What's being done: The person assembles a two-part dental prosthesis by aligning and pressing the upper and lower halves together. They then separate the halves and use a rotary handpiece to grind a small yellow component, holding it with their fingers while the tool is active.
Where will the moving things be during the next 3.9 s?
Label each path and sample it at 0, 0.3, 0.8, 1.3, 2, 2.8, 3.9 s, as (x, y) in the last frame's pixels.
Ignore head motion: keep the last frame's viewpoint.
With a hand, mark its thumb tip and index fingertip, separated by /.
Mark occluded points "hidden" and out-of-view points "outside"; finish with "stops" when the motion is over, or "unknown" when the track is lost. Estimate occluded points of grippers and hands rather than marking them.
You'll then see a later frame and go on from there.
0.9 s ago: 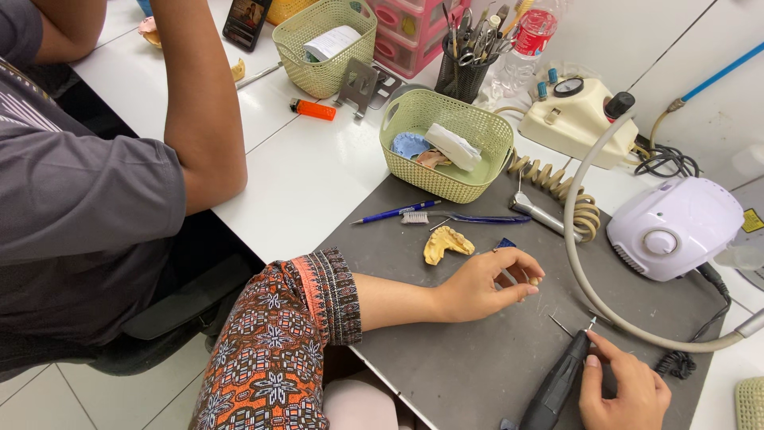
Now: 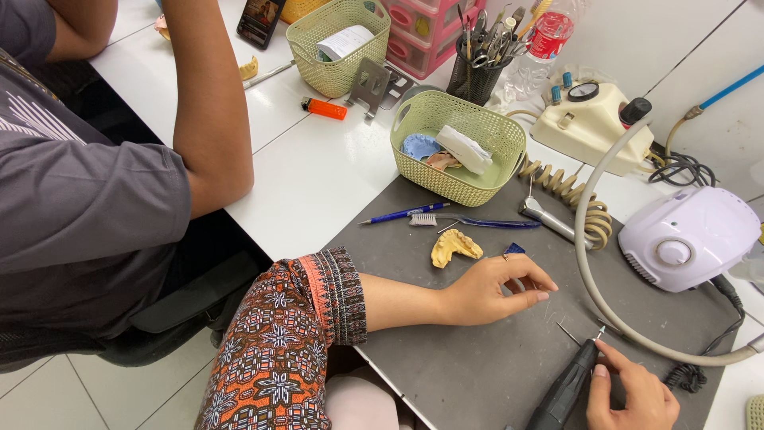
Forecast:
left hand: (541, 299)/(550, 289) (540, 299)/(552, 291) (539, 296)/(554, 290) (540, 296)/(554, 288) (541, 293)/(553, 286) (446, 135)/(371, 97) (518, 297)/(526, 293)
right hand: (598, 370)/(598, 351) (599, 370)/(599, 352) (597, 370)/(598, 351) (599, 369)/(598, 350) (599, 367)/(599, 349) (601, 364)/(599, 347) (602, 356)/(600, 334)

